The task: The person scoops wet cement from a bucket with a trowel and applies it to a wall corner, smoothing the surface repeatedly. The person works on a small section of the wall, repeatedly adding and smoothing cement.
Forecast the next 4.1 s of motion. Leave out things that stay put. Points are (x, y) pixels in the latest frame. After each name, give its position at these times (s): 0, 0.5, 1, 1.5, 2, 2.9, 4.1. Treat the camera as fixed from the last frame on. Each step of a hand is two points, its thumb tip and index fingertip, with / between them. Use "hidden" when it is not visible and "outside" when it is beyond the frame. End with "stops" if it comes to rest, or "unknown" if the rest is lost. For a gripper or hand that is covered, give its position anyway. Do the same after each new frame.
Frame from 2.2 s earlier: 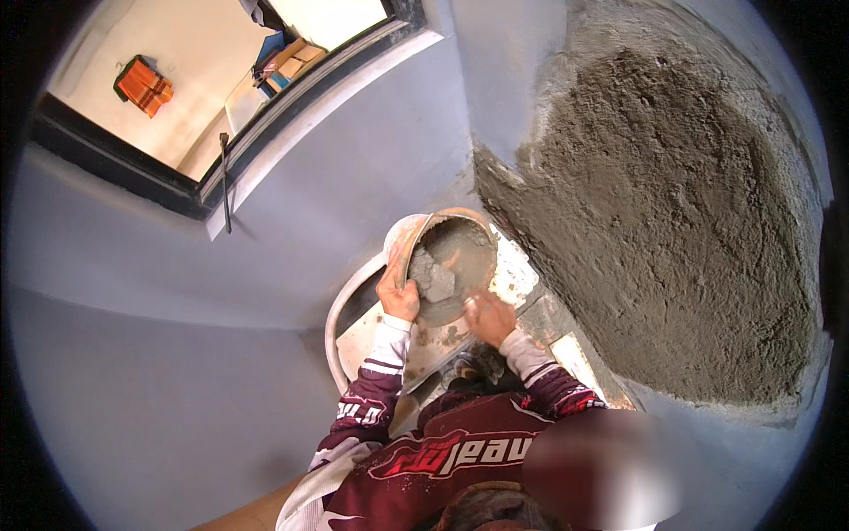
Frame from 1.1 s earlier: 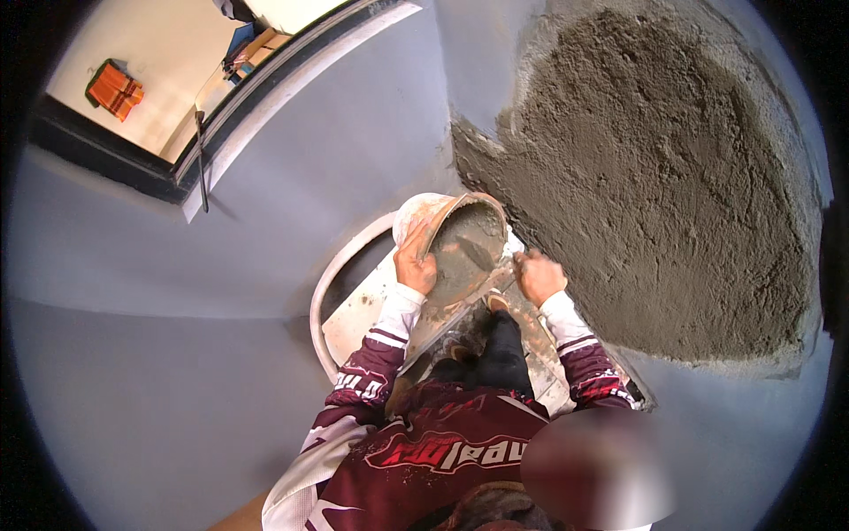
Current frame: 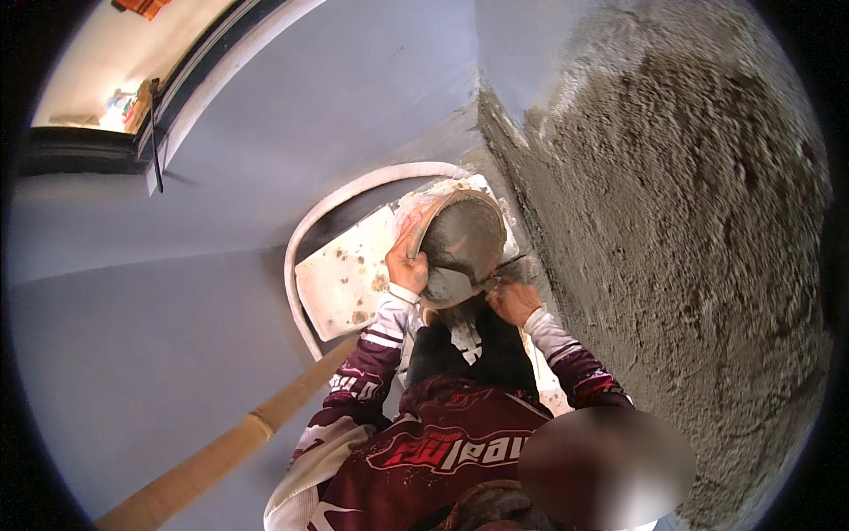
cement-stained bucket: (454, 243) (421, 250) (387, 258) (379, 265) (380, 262) (382, 261) (391, 258)
metal trowel with pale handle: (464, 288) (467, 291) (539, 258) (531, 236) (527, 229) (534, 243) (416, 257)
left hand: (412, 260)/(416, 223) (381, 269)/(378, 242) (356, 283)/(348, 260) (349, 293)/(341, 278) (349, 291)/(342, 274) (354, 289)/(349, 274) (361, 284)/(354, 256)
right hand: (488, 298)/(494, 293) (473, 307)/(478, 293) (539, 280)/(544, 276) (526, 251)/(527, 252) (530, 226)/(525, 233) (529, 248)/(526, 252) (446, 275)/(440, 258)

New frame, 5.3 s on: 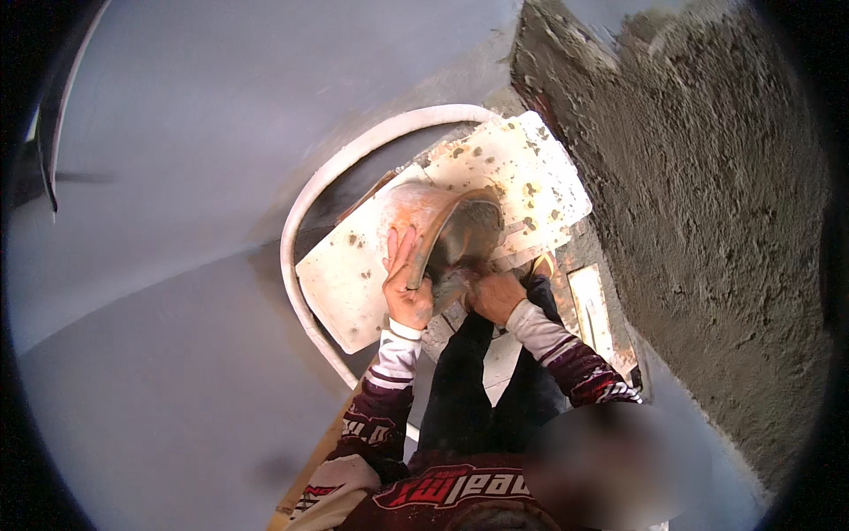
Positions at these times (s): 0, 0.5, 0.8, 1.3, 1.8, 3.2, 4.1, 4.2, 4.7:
cement-stained bucket: (443, 242) (433, 230) (432, 230) (423, 236) (411, 257) (416, 221) (429, 231) stops
metal trowel with pale handle: (458, 277) (490, 257) (581, 219) (583, 201) (579, 193) (613, 198) (457, 231) (459, 241) (434, 267)
left hand: (416, 280)/(416, 237) (398, 248)/(377, 228) (387, 248)/(378, 235) (381, 261)/(369, 250) (372, 279)/(356, 273) (378, 244)/(362, 239) (412, 279)/(404, 235) (418, 280)/(414, 236) (415, 284)/(414, 242)
right hand: (472, 292)/(472, 282) (504, 283)/(507, 265) (583, 251)/(588, 237) (584, 223)/(588, 219) (577, 212)/(579, 214) (609, 227)/(607, 225) (471, 258)/(474, 254) (471, 265)/(477, 264) (442, 284)/(439, 271)

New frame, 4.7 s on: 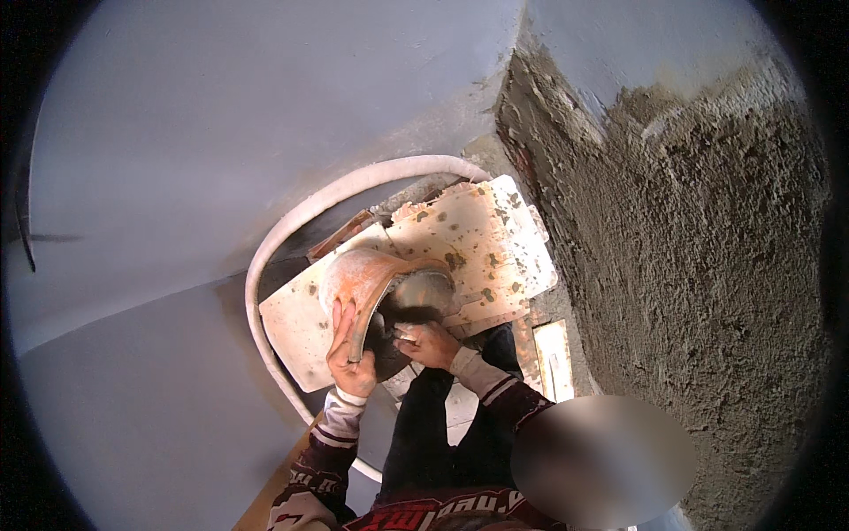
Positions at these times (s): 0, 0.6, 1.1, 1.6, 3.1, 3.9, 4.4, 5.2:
cement-stained bucket: (387, 303) (390, 294) (383, 294) (381, 291) (382, 288) (380, 295) (380, 289) (370, 296)
metal trowel with pale handle: (391, 327) (439, 297) (524, 241) (546, 195) (519, 163) (520, 140) (538, 120) (383, 312)
left hand: (365, 353)/(366, 314) (361, 335)/(340, 288) (356, 335)/(337, 296) (352, 335)/(343, 307) (364, 338)/(335, 304) (360, 343)/(335, 313) (356, 333)/(335, 298) (330, 314)/(321, 274)
right hand: (397, 346)/(397, 330) (463, 321)/(463, 300) (533, 271)/(538, 260) (552, 222)/(554, 223) (515, 161)/(514, 166) (515, 152)/(516, 156) (535, 137)/(538, 142) (403, 328)/(413, 322)

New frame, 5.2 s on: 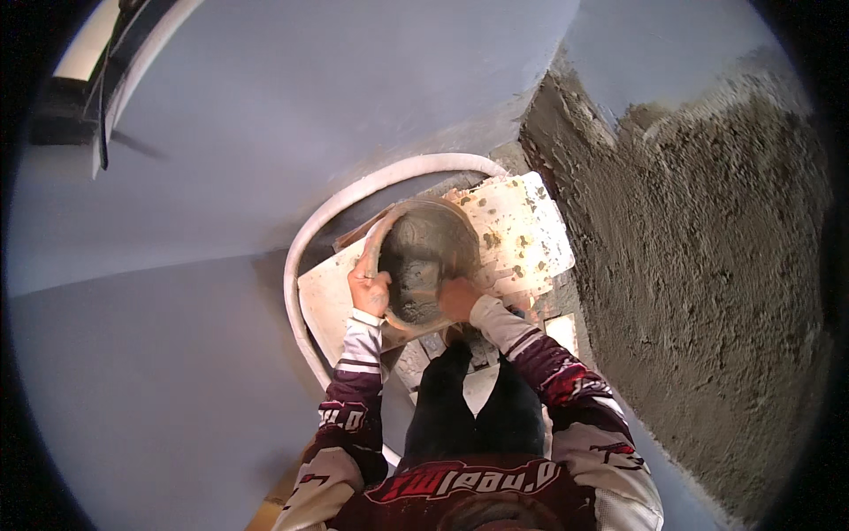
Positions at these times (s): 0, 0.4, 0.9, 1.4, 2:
cement-stained bucket: (422, 263) (405, 268) (448, 255) (470, 248) (439, 299)
metal trowel with pale handle: (424, 284) (415, 283) (449, 265) (468, 245) (478, 305)
left hand: (383, 278)/(379, 241) (362, 279)/(361, 247) (384, 273)/(385, 230) (392, 283)/(405, 228) (365, 362)/(361, 305)
right hand: (443, 299)/(450, 296) (421, 297)/(433, 297) (437, 288)/(441, 287) (469, 265)/(474, 263) (503, 339)/(516, 328)

